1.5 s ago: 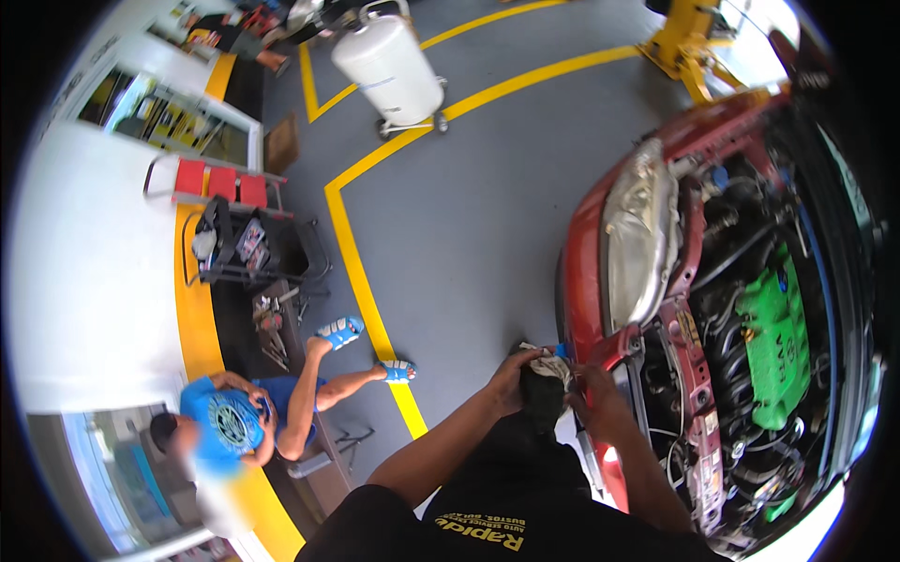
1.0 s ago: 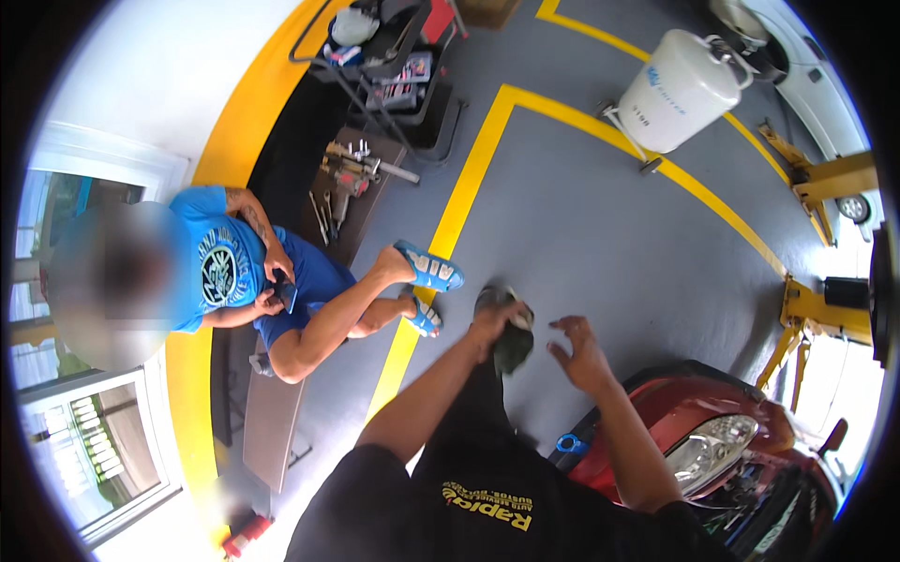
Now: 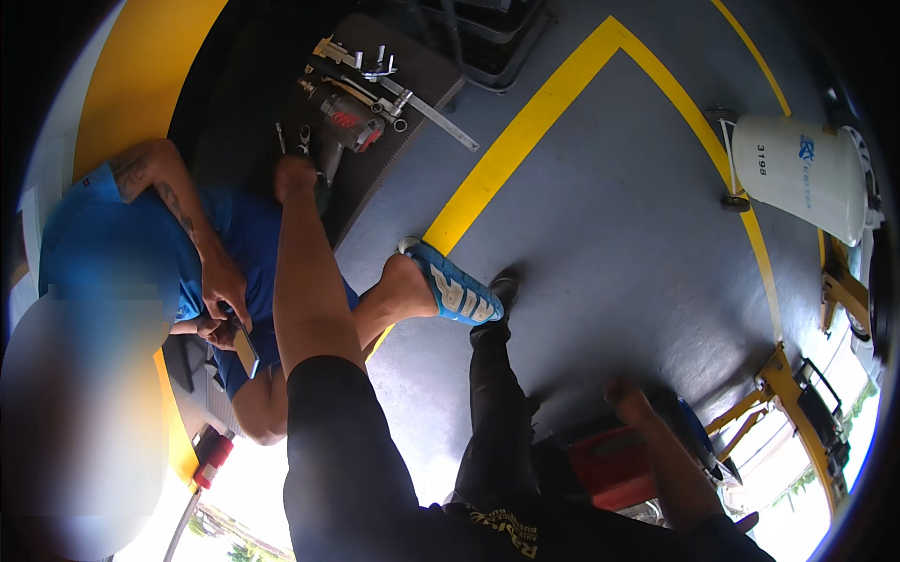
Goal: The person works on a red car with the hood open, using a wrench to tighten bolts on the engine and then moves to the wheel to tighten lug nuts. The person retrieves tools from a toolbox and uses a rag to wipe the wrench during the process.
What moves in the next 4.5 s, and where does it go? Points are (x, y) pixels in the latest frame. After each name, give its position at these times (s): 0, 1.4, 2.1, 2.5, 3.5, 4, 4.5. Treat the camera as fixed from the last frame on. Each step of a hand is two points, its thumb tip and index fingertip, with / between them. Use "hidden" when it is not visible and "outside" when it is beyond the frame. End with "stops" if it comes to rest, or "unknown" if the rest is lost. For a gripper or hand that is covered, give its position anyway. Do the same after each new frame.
dirty green and white rag: (319, 194) outside outside outside (620, 549) stops
ratchet wrench with black and blue handle: (305, 145) (597, 522) (499, 511) (502, 502) (622, 537) stops
left hand: (307, 165)/(301, 168) outside outside outside (615, 560)/(621, 558) stops
right hand: (608, 394)/(606, 389) outside outside outside outside outside outside

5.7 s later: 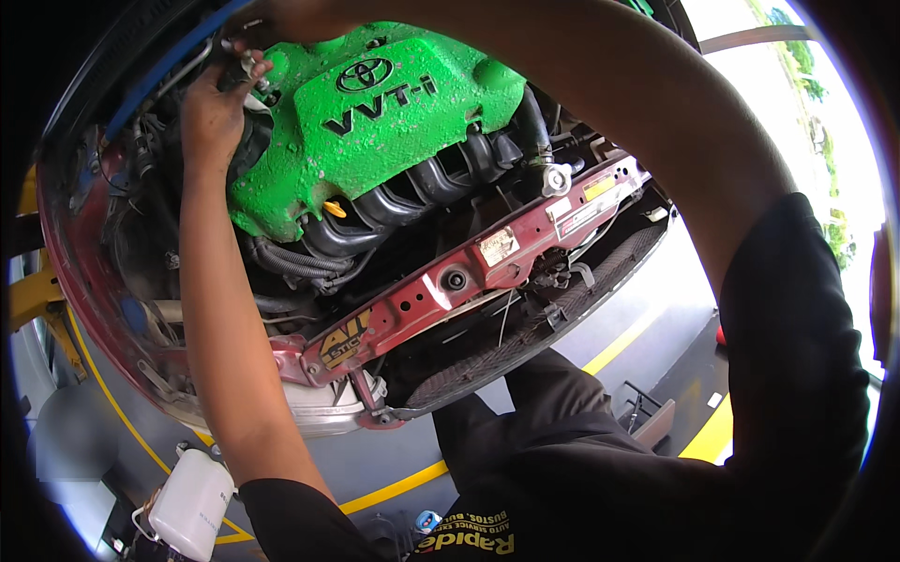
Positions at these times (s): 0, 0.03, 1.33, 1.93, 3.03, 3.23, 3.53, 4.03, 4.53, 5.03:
dirty green and white rag: (253, 124) (251, 116) (354, 61) (351, 67) (346, 71) (354, 67) (401, 72) (493, 222) (497, 230) (496, 230)
ratchet wrench with black and blue handle: (247, 59) (240, 40) outside (352, 1) (353, 1) outside outside (553, 129) (512, 104) (507, 92)
left hand: (258, 56)/(255, 46) (257, 49)/(253, 38) (378, 20)/(358, 10) (374, 27)/(369, 24) (376, 26)/(364, 21) (375, 13)/(353, 10) (412, 3)/outside (488, 155)/(499, 161) (483, 158)/(496, 154) (487, 147)/(503, 146)
right hand: (233, 37)/(226, 27) (229, 25)/(222, 17) (380, 6)/(372, 1) outside outside outside outside (536, 176)/(511, 163) (531, 180)/(520, 161) (525, 167)/(505, 152)

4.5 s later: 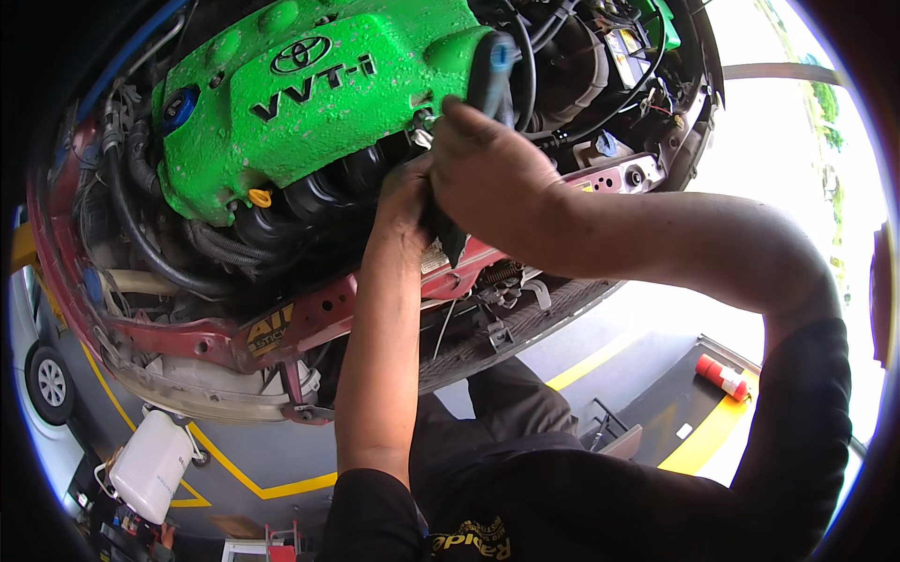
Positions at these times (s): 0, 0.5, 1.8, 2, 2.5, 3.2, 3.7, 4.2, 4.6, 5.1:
dirty green and white rag: (446, 236) (441, 237) (461, 192) (458, 182) (455, 187) (445, 193) (446, 182) (444, 184) (438, 192) (455, 177)
ratchet wrench with black and blue handle: (475, 96) (470, 81) (514, 99) (526, 126) (515, 77) (491, 76) (525, 137) (519, 81) (492, 72) (522, 132)
left hand: (439, 154)/(456, 152) (441, 142)/(462, 143) (455, 121)/(467, 118) (449, 121)/(462, 117) (436, 116)/(455, 110) stops
right hand: (481, 184)/(473, 161) (478, 168)/(457, 149) (486, 162)/(453, 130) (470, 163)/(465, 136) (474, 145)/(464, 118) (464, 167)/(457, 140) (450, 165)/(455, 143) (455, 153)/(459, 136) (457, 156)/(449, 127) (454, 169)/(456, 138)

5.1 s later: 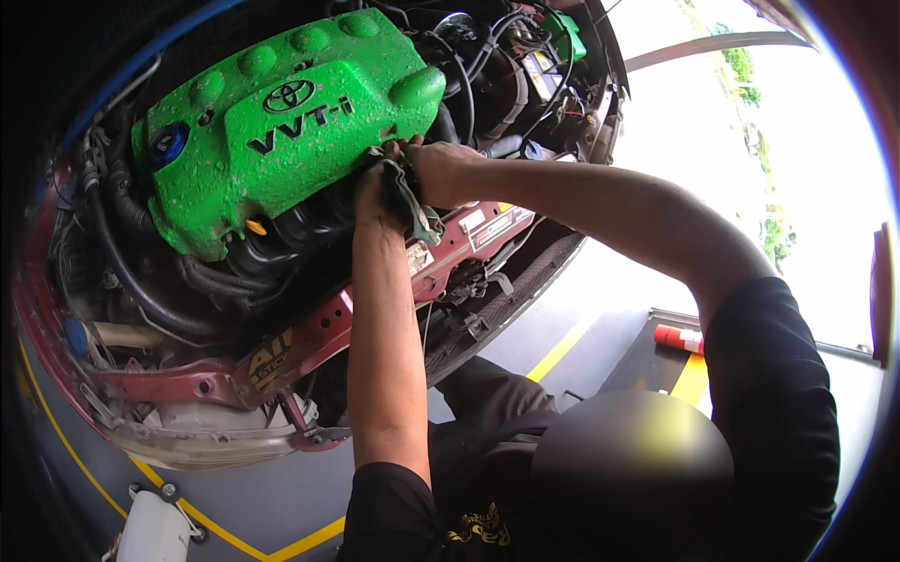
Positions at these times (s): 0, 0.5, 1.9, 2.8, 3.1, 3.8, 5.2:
dirty green and white rag: (411, 200) (417, 199) (299, 301) (300, 288) (299, 273) (304, 267) (329, 246)
ratchet wrench with black and blue handle: (464, 152) (437, 129) (327, 189) (282, 232) (280, 228) (278, 223) (337, 157)
left hand: (387, 150)/(400, 137) (393, 146)/(400, 131) (250, 239)/(275, 223) (259, 232)/(280, 217) (261, 228)/(282, 212) (266, 220)/(285, 206) (278, 200)/(289, 194)
right hand: (414, 190)/(410, 165) (428, 179)/(420, 155) (291, 267)/(288, 242) (288, 273)/(289, 246) (285, 277)/(283, 251) (296, 273)/(282, 233) (313, 247)/(285, 215)

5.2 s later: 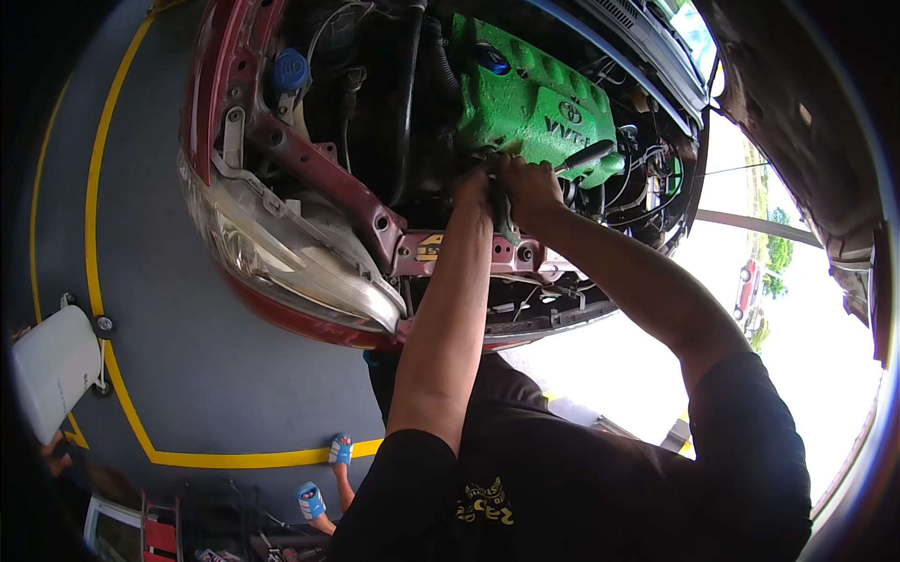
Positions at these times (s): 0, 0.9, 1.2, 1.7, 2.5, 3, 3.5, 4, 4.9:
dirty green and white rag: (501, 207) (494, 206) (468, 202) (472, 207) (491, 221) (490, 228) (454, 270) (419, 313) (403, 351)
ratchet wrench with black and blue handle: (560, 163) (559, 179) (488, 166) (521, 188) (557, 168) (548, 181) (501, 164) (513, 57) (531, 55)
left hand: (492, 153)/(497, 155) (490, 157)/(496, 156) (476, 154)/(489, 155) (473, 152)/(483, 152) (488, 160)/(496, 160) (480, 167)/(486, 167) (463, 197)/(475, 203) (423, 260)/(427, 249) (404, 310)/(408, 295)
right hand: (506, 199)/(504, 167) (499, 194)/(505, 164) (482, 195)/(495, 166) (487, 200)/(491, 165) (501, 200)/(507, 189) (488, 198)/(482, 186) (493, 191)/(495, 184) (520, 57)/(521, 52) (535, 52)/(543, 37)

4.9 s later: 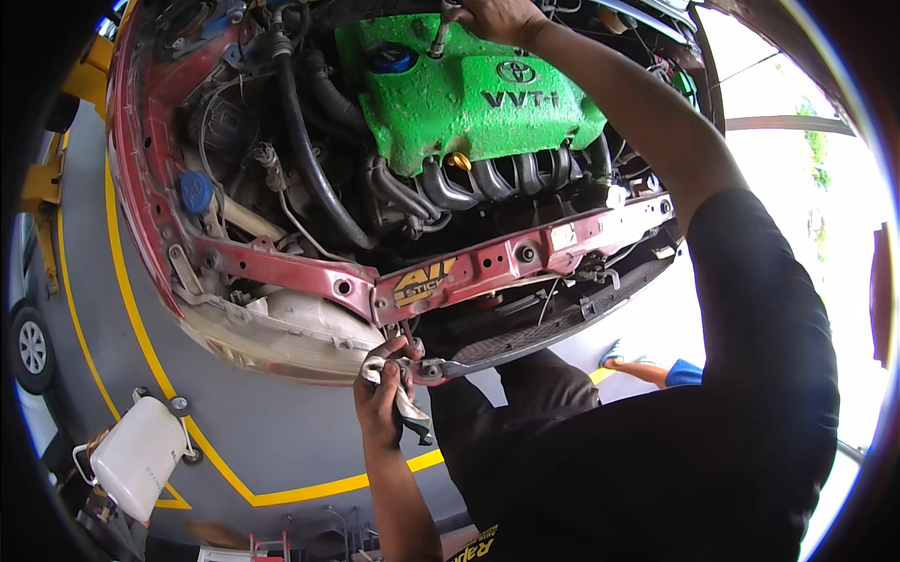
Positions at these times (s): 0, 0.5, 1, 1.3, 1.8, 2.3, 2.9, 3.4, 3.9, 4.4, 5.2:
dirty green and white rag: (402, 400) (418, 406) (445, 392) (450, 390) (460, 380) (477, 374) (473, 383) (477, 385) (554, 279) (562, 226) (581, 199)
ratchet wrench with black and blue handle: (447, 21) (444, 11) (437, 6) outside (534, 19) (519, 18) (526, 26) (525, 19) (624, 146) (604, 145) (618, 138)
left hand: (390, 363)/(399, 340) (406, 370)/(413, 350) (435, 357)/(442, 337) (439, 355)/(447, 336) (448, 345)/(455, 327) (473, 342)/(476, 325) (468, 348)/(474, 331) (472, 350)/(477, 333) (553, 228)/(559, 233) (564, 165)/(572, 168) (571, 145)/(575, 152)
right hand: (447, 17)/outside (441, 7)/outside (427, 13)/outside outside (530, 15)/(540, 7) (521, 23)/(521, 14) (534, 19)/(541, 4) (531, 12)/(525, 2) (603, 164)/(602, 150) (585, 193)/(585, 187) (594, 170)/(594, 168)

